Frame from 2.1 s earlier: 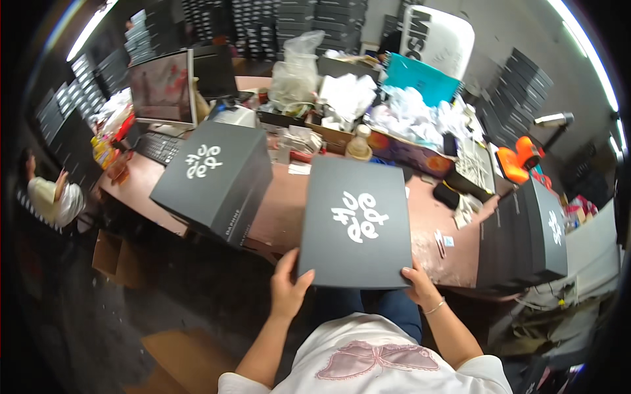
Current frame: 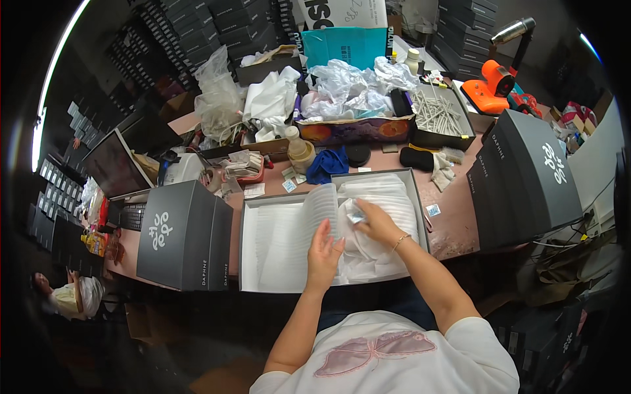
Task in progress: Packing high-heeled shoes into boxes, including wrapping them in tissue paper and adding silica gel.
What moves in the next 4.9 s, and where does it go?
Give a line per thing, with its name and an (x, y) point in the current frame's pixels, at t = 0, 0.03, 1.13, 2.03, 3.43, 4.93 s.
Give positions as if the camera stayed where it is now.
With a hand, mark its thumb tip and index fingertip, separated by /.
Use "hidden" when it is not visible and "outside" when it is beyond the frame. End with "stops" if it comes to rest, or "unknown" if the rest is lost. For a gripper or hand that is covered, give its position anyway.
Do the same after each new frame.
shoebox base: (380, 227) (380, 227) (380, 227) (380, 227) (364, 215) (389, 220)
white ribbed foam sheet: (317, 212) (317, 211) (325, 222) (365, 238) (382, 218) (411, 225)
white shoe wrapping bag: (370, 241) (368, 240) (423, 208) (465, 220) stops
white shoe wrapping bag: hidden hidden hidden (379, 208) (347, 218) (346, 228)
small white tags and packets: (355, 212) (354, 213) (323, 257) (362, 240) hidden hidden
left hand: (334, 241)/(321, 223) (339, 240)/(327, 222) (315, 239)/(325, 231) (368, 247)/(353, 222) (297, 227)/(314, 218) (317, 251)/(331, 237)
right hand: (358, 222)/(358, 203) (357, 218)/(358, 202) (443, 202)/(441, 182) (440, 200)/(446, 203) (402, 209)/(387, 209) (371, 244)/(375, 245)

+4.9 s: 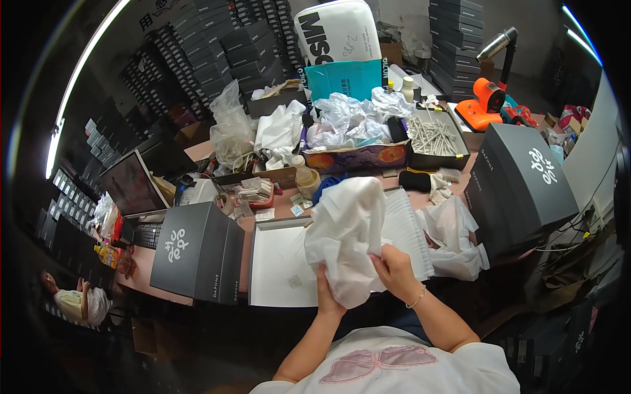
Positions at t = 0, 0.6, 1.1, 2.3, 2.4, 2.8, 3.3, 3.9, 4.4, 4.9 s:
white shoe wrapping bag: (451, 236) (451, 236) (451, 236) (451, 236) (457, 225) (456, 223) (374, 241) (335, 268) (285, 226) (274, 226)
white shoe wrapping bag: (347, 239) (361, 286) (362, 225) (355, 232) stops
champagne satin high-heeled shoe: hidden hidden (437, 220) (383, 236) stops
champagne satin high-heeled shoe: hidden hidden hidden hidden hidden hidden hidden hidden (398, 251) (378, 261)
crumpled paper stuffing ball: hidden hidden hidden (370, 232) (385, 234) hidden hidden hidden hidden hidden
left hand: (323, 264)/(337, 253) (305, 273)/(321, 271) (404, 268)/(400, 247) (361, 245)/(359, 239) (364, 256)/(351, 244) (401, 252)/(381, 229) (321, 252)/(329, 235) (287, 238)/(301, 228) (289, 243)/(274, 227) (380, 289)/(333, 243)
right hand: (372, 258)/(376, 258) (407, 265)/(395, 262) (464, 249)/(445, 235) (437, 181)/(446, 174) (445, 224)/(457, 209) (456, 248)/(459, 215) (327, 328)/(312, 316) (371, 303)/(364, 275) (405, 297)/(407, 267) (373, 298)/(369, 299)

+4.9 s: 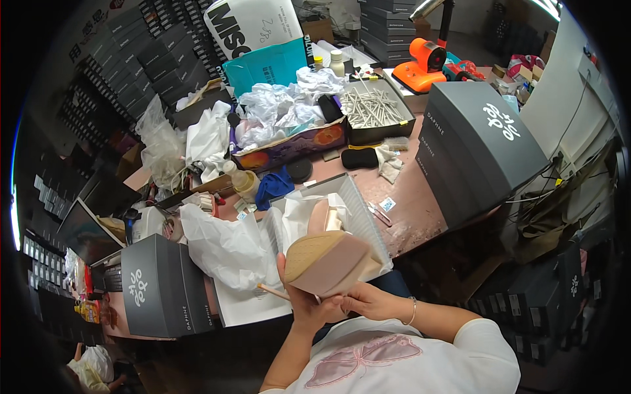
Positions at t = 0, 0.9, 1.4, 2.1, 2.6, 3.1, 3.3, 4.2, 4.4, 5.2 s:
champagne satin high-heeled shoe: (330, 263) (303, 286) (276, 276) (272, 280) (278, 292) (268, 278) (268, 286) (319, 315) (339, 334) (317, 336)
crumpled paper stuffing ball: hidden hidden (325, 249) hidden hidden hidden hidden hidden hidden (324, 278)
white toe shaper insert: hidden hidden (268, 261) (274, 275) (279, 285) hidden hidden hidden hidden (326, 262)
left hand: (340, 294)/(277, 256) (276, 284)/(295, 268) (244, 274)/(262, 262) (237, 277)/(256, 261) (248, 291)/(267, 275) (251, 289)/(263, 269) (240, 296)/(255, 277) (294, 346)/(261, 301) outside/(280, 352) (269, 305)/(286, 300)
right hand: (336, 303)/(334, 302) (305, 278)/(308, 272) (336, 255)/(337, 253) (316, 265)/(318, 255) (301, 300)/(304, 299) (261, 295)/(266, 277) (259, 297)/(262, 284) (323, 300)/(280, 283) (367, 368)/(294, 352) (304, 345)/(287, 312)

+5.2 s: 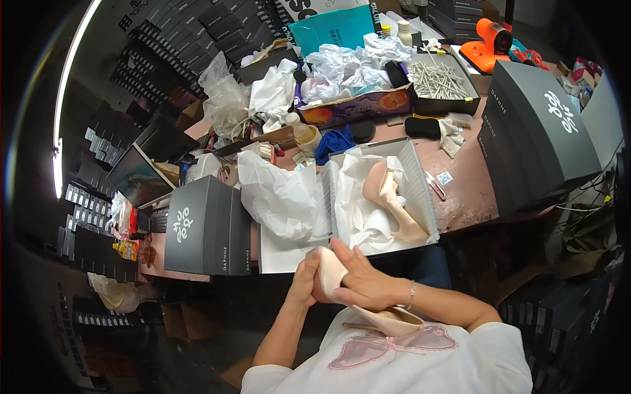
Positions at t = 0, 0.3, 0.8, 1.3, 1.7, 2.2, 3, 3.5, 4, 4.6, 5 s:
champagne satin high-heeled shoe: (350, 294) (339, 301) (342, 306) (320, 275) (335, 267) (336, 269) (336, 276) (331, 285) (331, 274) (335, 269) (337, 267)
crumpled paper stuffing ball: (373, 237) (373, 237) (373, 237) (373, 237) (373, 237) (373, 237) (373, 237) (373, 237) (373, 237) (384, 231) (332, 258)
white toe shaper insert: (378, 220) (378, 220) (378, 220) (365, 241) (353, 259) hidden hidden hidden (334, 258) hidden hidden
left hand: (311, 252)/(329, 252) (300, 267)/(316, 265) (295, 273)/(314, 267) (280, 262)/(325, 256) (297, 251)/(334, 242) (303, 257)/(331, 247) (307, 268)/(334, 257) (298, 276)/(334, 265) (302, 263)/(328, 253) (301, 261)/(336, 250) (305, 256)/(334, 245)
right hand: (335, 298)/(328, 263) (320, 300)/(329, 282) (331, 321)/(323, 297) (362, 227)/(360, 208) (375, 258)/(360, 247) (337, 276)/(337, 269) (340, 277)/(330, 265) (347, 278)/(344, 269) (348, 259)/(344, 252) (382, 233)/(380, 220) (344, 267)/(331, 252)

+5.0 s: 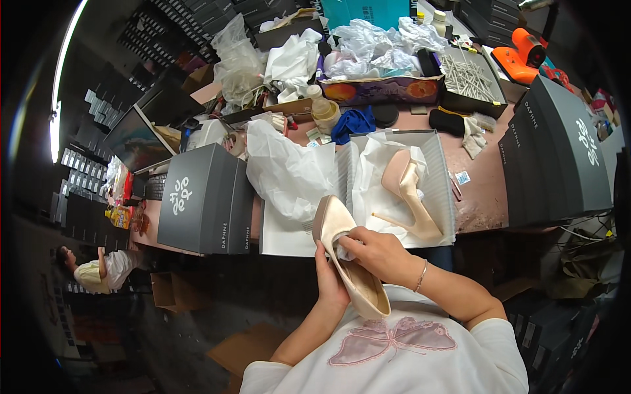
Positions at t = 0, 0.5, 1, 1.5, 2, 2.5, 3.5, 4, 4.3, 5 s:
champagne satin high-heeled shoe: (407, 192) (407, 192) (407, 192) (385, 177) (357, 222) (339, 218) (353, 235) (356, 222) (408, 252) (379, 275)
champagne satin high-heeled shoe: (348, 258) (349, 257) (315, 232) (298, 191) stops
crumpled paper stuffing ball: hidden hidden hidden (400, 191) (402, 191) (387, 172) stops
white toe shaper insert: hidden hidden hidden hidden (345, 198) (327, 202) (380, 190) (405, 184) stops
left hand: (315, 242)/(346, 233) (316, 247)/(346, 235) (277, 214)/(321, 207) (358, 193)/(381, 190) (314, 205)/(354, 193) (295, 206)/(336, 196) (325, 221)/(344, 212) (357, 257)/(352, 213) (361, 302)/(325, 226) (352, 238)/(348, 230)
right hand: (357, 259)/(346, 242) (351, 258)/(346, 243) (374, 240)/(385, 184) (399, 231)/(391, 196) (401, 209)/(401, 182) (411, 203)/(414, 197) (362, 230)/(365, 228) (389, 198)/(362, 181) (400, 248)/(368, 215) (396, 298)/(386, 272)

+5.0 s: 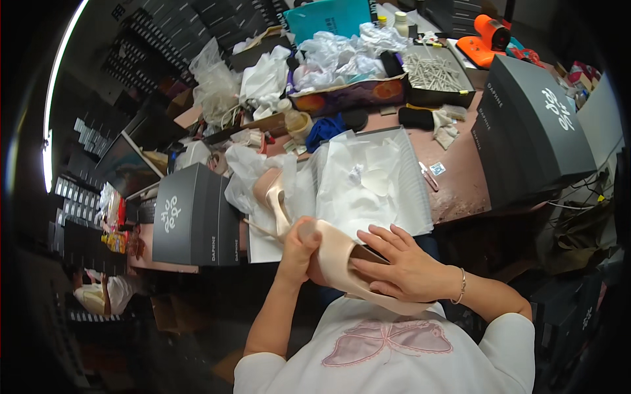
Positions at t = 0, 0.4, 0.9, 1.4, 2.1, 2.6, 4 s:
champagne satin high-heeled shoe: (350, 266) (343, 282) (342, 285) (333, 243) (340, 249) (344, 257) (344, 242)
crumpled paper stuffing ball: (358, 172) (358, 172) (358, 172) (358, 172) (358, 172) (358, 172) (344, 236)
white toe shaper insert: (376, 180) (376, 180) (376, 180) (376, 180) (341, 245) hidden hidden
left hand: (321, 234)/(321, 229) (319, 245)/(320, 247) (305, 262)/(313, 252) (292, 240)/(329, 227) (307, 241)/(339, 236) (322, 251)/(347, 244) (319, 234)/(351, 226)
right hand: (373, 288)/(360, 264) (336, 275)/(327, 253) (362, 304)/(346, 295) (393, 190)/(382, 181) (367, 200)/(366, 186) (334, 231)/(317, 212) (352, 250)/(352, 227)

